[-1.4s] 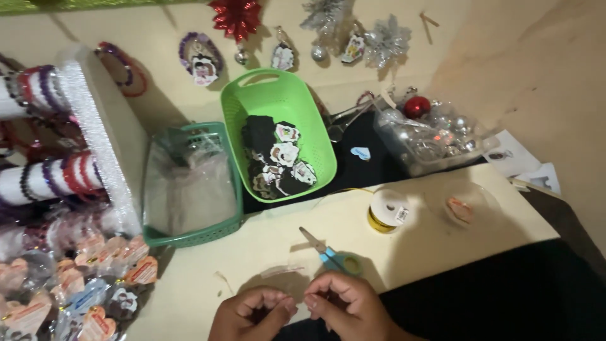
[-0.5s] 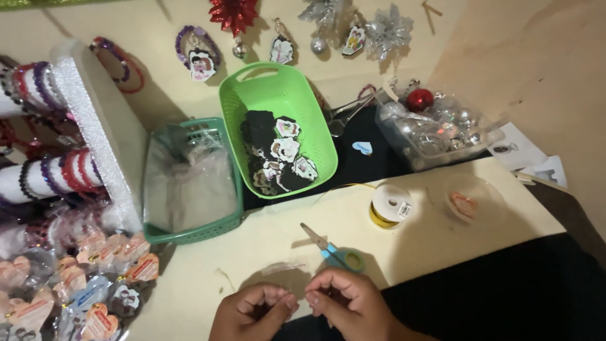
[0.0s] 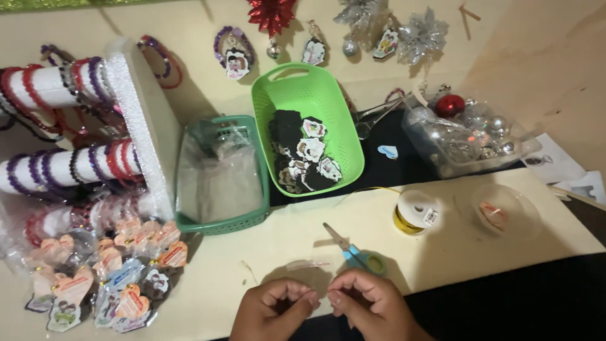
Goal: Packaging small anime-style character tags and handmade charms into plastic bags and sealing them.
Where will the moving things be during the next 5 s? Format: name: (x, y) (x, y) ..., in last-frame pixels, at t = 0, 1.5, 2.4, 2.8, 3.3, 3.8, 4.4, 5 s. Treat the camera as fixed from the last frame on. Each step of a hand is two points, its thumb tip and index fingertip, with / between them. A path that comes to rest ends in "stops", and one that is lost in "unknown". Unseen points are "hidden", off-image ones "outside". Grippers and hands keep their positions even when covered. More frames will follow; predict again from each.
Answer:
small clear plastic bag: (318, 296) (318, 293) (306, 291) (306, 288) (301, 289) (318, 304) (309, 313) (309, 317)
anime character keychain tag: hidden hidden hidden hidden (328, 165) (332, 267) (313, 290) (312, 296)
left hand: (310, 301)/(309, 298) (307, 295)/(312, 291) (310, 301)/(301, 306) (309, 303)/(300, 310) (304, 299)/(306, 293) (311, 311)/(316, 302) (310, 308)/(316, 309) (307, 311)/(315, 311)
right hand: (335, 298)/(331, 294) (338, 299)/(333, 289) (303, 158)/(287, 138) (308, 159)/(295, 143) (321, 170)/(315, 153) (347, 278)/(345, 249) (335, 289)/(327, 273) (331, 287)/(323, 273)

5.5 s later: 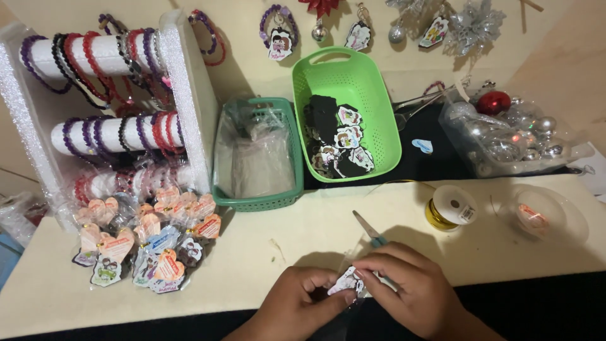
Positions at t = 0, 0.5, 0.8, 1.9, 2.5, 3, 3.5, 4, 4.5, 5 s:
small clear plastic bag: (343, 298) (342, 299) (343, 300) (340, 297) (340, 279) (343, 269) (346, 266) (355, 268) (362, 266) (375, 262)
anime character keychain tag: (347, 283) (346, 286) (348, 287) (343, 284) (342, 282) (339, 269) (341, 273) (334, 265) (341, 264) (336, 264)
left hand: (349, 302)/(355, 293) (347, 296)/(352, 293) (349, 299)/(354, 296) (342, 285)/(349, 276) (341, 281)/(345, 271) (334, 279)/(339, 271) (336, 282)/(340, 254) (332, 274)/(337, 267) (332, 276)/(336, 262) (331, 271)/(334, 268)

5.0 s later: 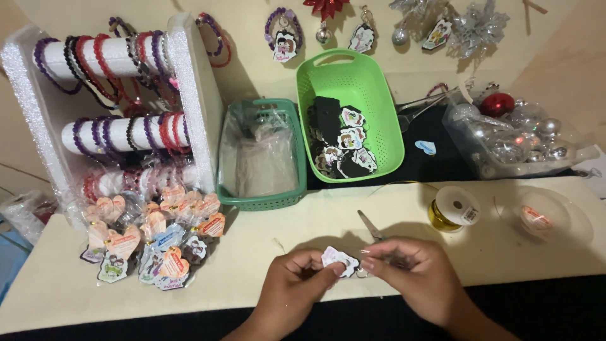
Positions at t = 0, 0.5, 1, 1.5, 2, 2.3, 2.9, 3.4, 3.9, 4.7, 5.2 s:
small clear plastic bag: (379, 260) (376, 258) (391, 241) (374, 233) (348, 247) (334, 254) (331, 261) (338, 260) (336, 251) (352, 255) (352, 262)
anime character keychain tag: (340, 261) (349, 256) (337, 250) (341, 268) (340, 277) (337, 291) (335, 288) (341, 288) (343, 284) (344, 279) (342, 279)
left hand: (335, 269)/(338, 266) (336, 272)/(340, 265) (332, 265)/(337, 261) (344, 285)/(339, 275) (334, 271)/(334, 267) (337, 277)/(337, 265) (333, 275)/(337, 271) (337, 278)/(341, 270) (339, 277)/(341, 270) (337, 273)/(339, 270) (335, 270)/(339, 266)
right hand: (371, 263)/(365, 255) (373, 265)/(364, 259) (380, 253)/(380, 236) (373, 260)/(365, 257) (363, 269)/(356, 258) (356, 275)/(353, 268) (356, 279)/(352, 270) (360, 271)/(359, 266) stops

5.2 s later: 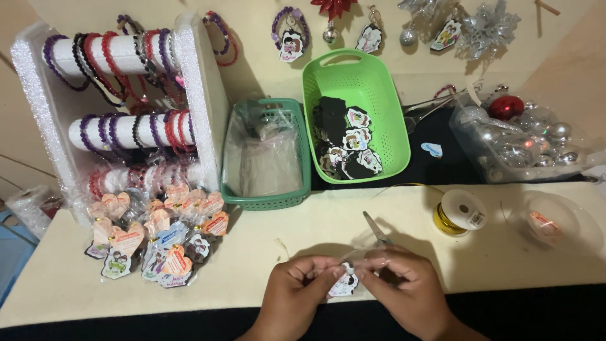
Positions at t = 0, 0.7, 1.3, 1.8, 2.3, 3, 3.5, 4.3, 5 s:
small clear plastic bag: (354, 265) (341, 265) (346, 258) (345, 267) (351, 263) (348, 271) (350, 276) (350, 274) (347, 272)
anime character keychain tag: (344, 282) (343, 292) (342, 284) (345, 291) (346, 293) (345, 296) (348, 300) (351, 295) (347, 294)

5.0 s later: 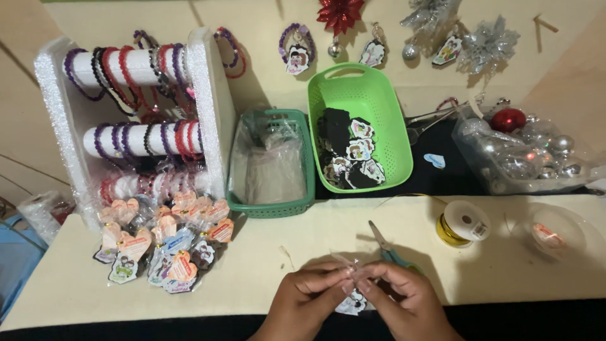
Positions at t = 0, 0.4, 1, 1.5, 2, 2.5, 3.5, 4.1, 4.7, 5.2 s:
small clear plastic bag: (352, 280) (352, 292) (358, 297) (363, 301) (343, 280) (344, 279) (341, 278) (332, 275) (328, 264) (333, 268)
anime character keychain tag: (352, 302) (350, 311) (352, 323) (362, 327) (343, 304) (354, 294) (345, 298) (335, 294) (330, 283) (332, 286)
gold twist tie: (406, 195) (406, 195) (406, 195) (406, 195) (406, 195) (406, 195) (406, 195) (387, 200) (345, 244) (346, 251)
left hand: (349, 291)/(355, 277) (351, 299)/(358, 288) (353, 307)/(355, 303) (361, 322)/(356, 315) (339, 283)/(343, 276) (342, 282)/(349, 278) (338, 279)/(345, 277) (331, 268)/(336, 272) (328, 266)/(332, 266) (333, 271)/(335, 265)
right hand: (365, 285)/(356, 280) (366, 289)/(377, 278) (370, 292)/(367, 267) (370, 280)/(372, 280) (355, 293)/(356, 279) (346, 301)/(342, 282) (345, 299)/(343, 302) (401, 213)/(388, 198) (360, 257)/(355, 246) (358, 261)/(355, 253)

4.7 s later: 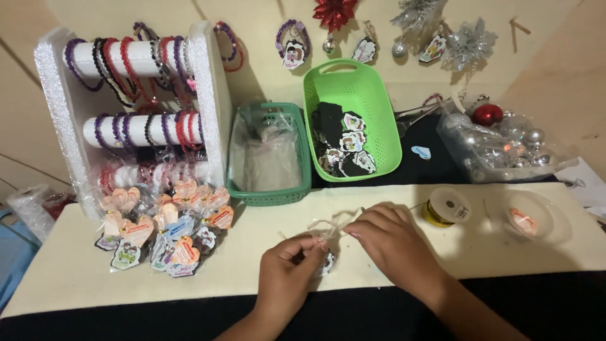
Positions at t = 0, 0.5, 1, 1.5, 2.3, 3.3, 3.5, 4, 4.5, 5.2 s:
small clear plastic bag: (324, 246) (328, 250) (318, 246) (314, 247) (314, 246) (313, 246) (313, 246) (312, 246) (327, 250) (350, 267)
blue-handled scissors: (382, 240) (382, 240) (382, 240) (386, 268) (366, 267) (365, 261) (364, 262) (363, 263) (385, 239) (382, 231)
gold twist tie: (339, 230) (339, 237) (332, 237) (328, 234) (327, 234) (326, 234) (326, 234) (326, 236) (342, 249) (353, 267)
left hand: (324, 248)/(328, 248) (329, 252)/(330, 247) (319, 245)/(322, 250) (314, 240)/(318, 241) (313, 238)/(318, 243) (314, 239)/(319, 242) (313, 239)/(318, 242) (313, 239)/(318, 241) (325, 250)/(329, 252) (339, 267)/(342, 258)
right hand: (355, 238)/(350, 228) (352, 242)/(350, 234) (387, 233)/(406, 229) (404, 280)/(403, 260) (375, 269)/(387, 310) (367, 273)/(385, 301) (365, 274)/(383, 299) (362, 276)/(384, 299) (386, 256)/(409, 259) (366, 269)/(368, 259)

